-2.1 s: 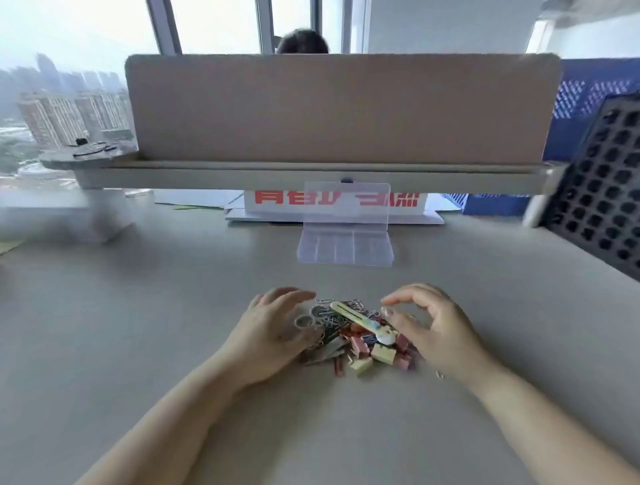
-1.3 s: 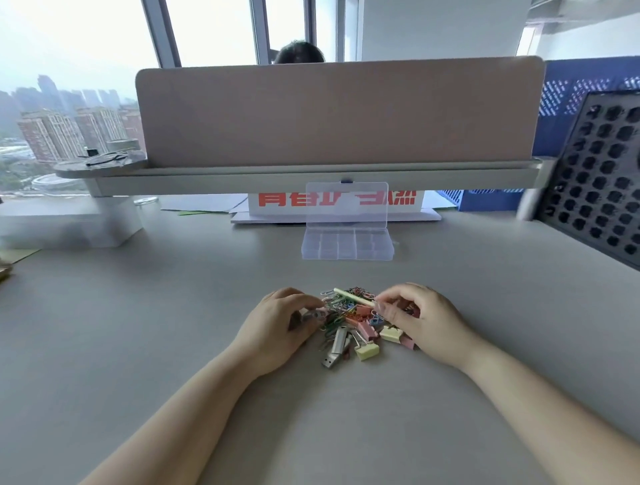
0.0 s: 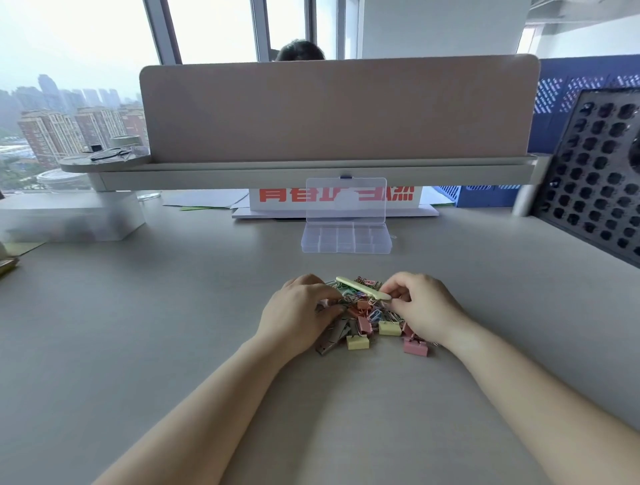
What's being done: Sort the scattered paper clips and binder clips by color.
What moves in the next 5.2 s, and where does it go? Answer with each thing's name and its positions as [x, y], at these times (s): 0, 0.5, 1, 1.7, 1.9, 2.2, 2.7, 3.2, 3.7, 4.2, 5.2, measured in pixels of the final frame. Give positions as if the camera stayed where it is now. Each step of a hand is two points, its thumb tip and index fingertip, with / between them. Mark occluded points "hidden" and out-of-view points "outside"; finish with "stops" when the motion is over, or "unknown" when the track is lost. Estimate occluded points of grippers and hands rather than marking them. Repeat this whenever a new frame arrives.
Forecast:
bunch of colored paper clips: [335, 300] [331, 291] [312, 267] [305, 277] [303, 289] [298, 294] [289, 304] [280, 313] [296, 281] hidden hidden
bunch of colored paper clips: hidden [396, 277] [405, 265] hidden hidden hidden [409, 280] hidden hidden hidden [432, 284]
left hand: [342, 300]/[344, 290] [331, 286]/[336, 285] [303, 264]/[312, 266] [313, 263]/[321, 272] [326, 280]/[324, 287] [324, 291]/[324, 289] [311, 328]/[307, 309] [303, 324]/[304, 323] [300, 272]/[303, 282] [304, 291]/[288, 302] [289, 292]/[291, 305]
right hand: [383, 299]/[378, 295] [392, 275]/[388, 269] [401, 263]/[402, 266] [374, 290]/[373, 284] [373, 288]/[378, 290] [369, 284]/[395, 294] [399, 255]/[412, 272] [406, 268]/[408, 273] [393, 308]/[386, 291] [380, 298]/[378, 295] [411, 260]/[422, 271]

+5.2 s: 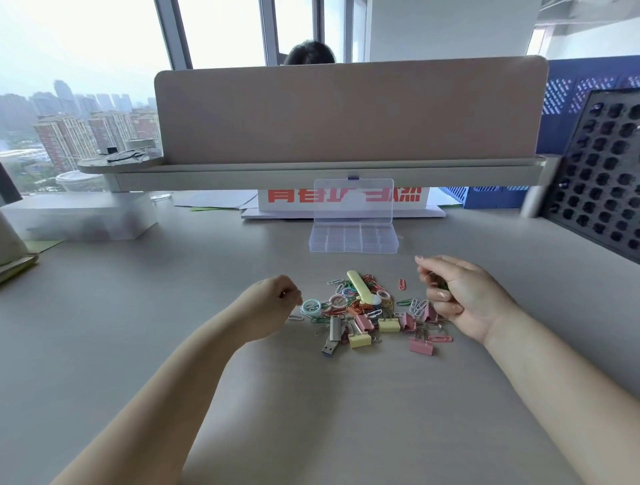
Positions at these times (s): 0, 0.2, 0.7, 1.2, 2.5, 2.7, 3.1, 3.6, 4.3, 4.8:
bunch of colored paper clips: [439, 283] [445, 278] [446, 295] [428, 294] hidden hidden hidden [441, 273] stops
left hand: [297, 290]/[299, 302] [313, 318]/[297, 302] [303, 312]/[301, 311] [313, 283]/[305, 300] [327, 309]/[326, 311] [328, 316]/[327, 308] [326, 300]/[328, 299] [301, 277]/[302, 280] [324, 312]/[322, 312] [311, 281]/[303, 284]
right hand: [417, 259]/[428, 269] [406, 284]/[431, 287] [419, 316]/[405, 295] [409, 297]/[410, 304] [405, 312]/[398, 301] [399, 315]/[403, 314] [407, 298]/[403, 308] [436, 255]/[428, 262] [395, 315]/[403, 321] [430, 270]/[438, 273]

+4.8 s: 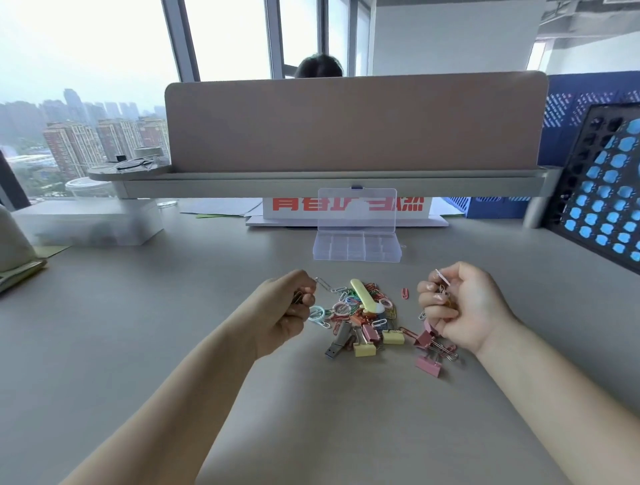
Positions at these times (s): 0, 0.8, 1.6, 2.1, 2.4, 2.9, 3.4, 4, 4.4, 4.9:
bunch of colored paper clips: [302, 294] [314, 299] hidden hidden hidden hidden hidden [301, 296] [291, 297] hidden
bunch of colored paper clips: [443, 286] hidden hidden [441, 291] [440, 294] hidden hidden [460, 291] [452, 291] [442, 302]
left hand: [315, 289]/[307, 291] [322, 296]/[337, 291] [309, 295]/[325, 293] [324, 311]/[321, 297] [312, 298]/[315, 303] [316, 305]/[318, 299] [325, 311]/[327, 309] [316, 286]/[309, 289] [301, 285]/[315, 281] [317, 308]/[310, 305]
right hand: [433, 279]/[441, 282] [387, 309]/[388, 309] [409, 318]/[407, 327] [429, 284]/[436, 285] [419, 278]/[429, 282] [408, 335]/[414, 329] [416, 328]/[413, 335] [451, 277]/[461, 281] [428, 297]/[425, 297] [420, 314]/[422, 317]

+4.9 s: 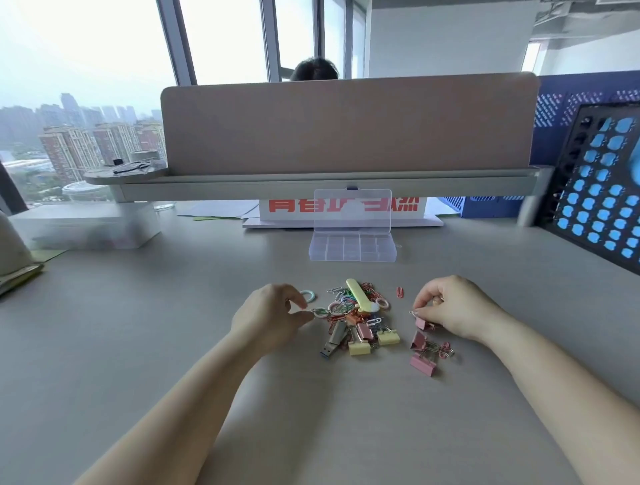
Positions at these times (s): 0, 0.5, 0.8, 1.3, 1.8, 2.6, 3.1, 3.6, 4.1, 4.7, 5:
pale yellow utility knife: [361, 296] [361, 296] [361, 296] [361, 296] [361, 296] [361, 296] [362, 293] [362, 310] stops
bunch of colored paper clips: hidden hidden hidden [306, 287] [293, 293] [298, 293] [301, 292] [307, 281] [283, 290] [287, 294] [289, 296]
bunch of colored paper clips: [436, 300] [425, 277] [442, 287] hidden hidden hidden hidden hidden hidden hidden hidden
left hand: [313, 307]/[306, 304] [302, 300]/[304, 301] [306, 296]/[296, 306] [313, 283]/[310, 292] [303, 281]/[313, 281] [322, 309]/[319, 312] [312, 284]/[303, 286] [305, 283]/[314, 281] [289, 267]/[287, 284] [290, 268]/[292, 285] [293, 270]/[295, 288]
right hand: [415, 312]/[417, 315] [422, 271]/[430, 280] [428, 260]/[435, 273] [392, 281]/[402, 289] [399, 291]/[407, 299] [403, 281]/[382, 280] [362, 302]/[377, 302] [387, 283]/[390, 290] [365, 306]/[364, 277] [374, 281]/[378, 284] [364, 308]/[388, 302]

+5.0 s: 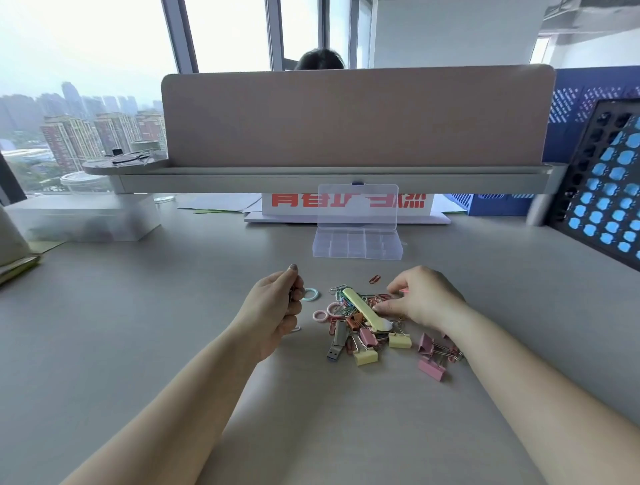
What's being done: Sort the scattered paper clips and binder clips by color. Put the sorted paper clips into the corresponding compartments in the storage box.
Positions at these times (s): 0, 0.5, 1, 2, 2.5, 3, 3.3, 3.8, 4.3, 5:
clear plastic compartment box: [358, 237] [358, 237] [359, 235] [339, 263] [351, 272] stops
bunch of colored paper clips: [293, 294] hidden hidden hidden hidden hidden hidden hidden hidden [319, 277]
bunch of colored paper clips: hidden hidden [398, 262] [428, 269] [406, 267] [331, 263] [333, 268] [333, 281] [340, 281] [340, 281]
left hand: [297, 267]/[299, 286] [286, 270]/[307, 273] [312, 258]/[331, 236] [297, 286]/[313, 279] [307, 296]/[314, 294] [309, 296]/[316, 296] [309, 295]/[315, 296] [310, 296]/[316, 295] [311, 293]/[316, 292] [335, 216]/[339, 254]
right hand: [369, 307]/[394, 301] [384, 288]/[383, 297] [396, 256]/[395, 262] [415, 253]/[418, 259] [388, 245]/[393, 257] [314, 266]/[315, 270] [314, 272]/[311, 273] [327, 257]/[314, 259] [354, 212]/[321, 228] [438, 204]/[386, 224]

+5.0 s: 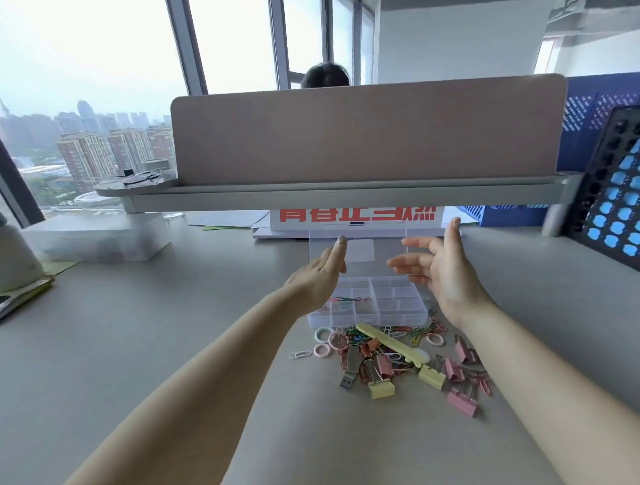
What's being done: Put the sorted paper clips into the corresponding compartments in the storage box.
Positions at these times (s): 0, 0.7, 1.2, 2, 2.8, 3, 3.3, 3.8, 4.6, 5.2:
silver USB flash drive: [351, 368] [351, 368] [351, 368] [351, 368] [351, 368] [351, 368] [350, 374] [345, 376] [338, 380] [338, 380]
left hand: [345, 236]/[350, 274] [330, 248]/[362, 280] [302, 304]/[311, 296] [301, 344]/[310, 344] [315, 313]/[327, 321] [325, 311]/[326, 327] [366, 347]/[341, 349] [352, 370]/[335, 368] [347, 341]/[349, 340] [337, 317]/[334, 328]
right hand: [452, 222]/[398, 242] [458, 228]/[407, 247] [448, 294]/[427, 292] [424, 337]/[422, 337] [412, 341]/[403, 324] [411, 339]/[406, 338] [407, 329]/[411, 333] [427, 302]/[426, 307] [403, 339]/[407, 341] [447, 294]/[446, 304]

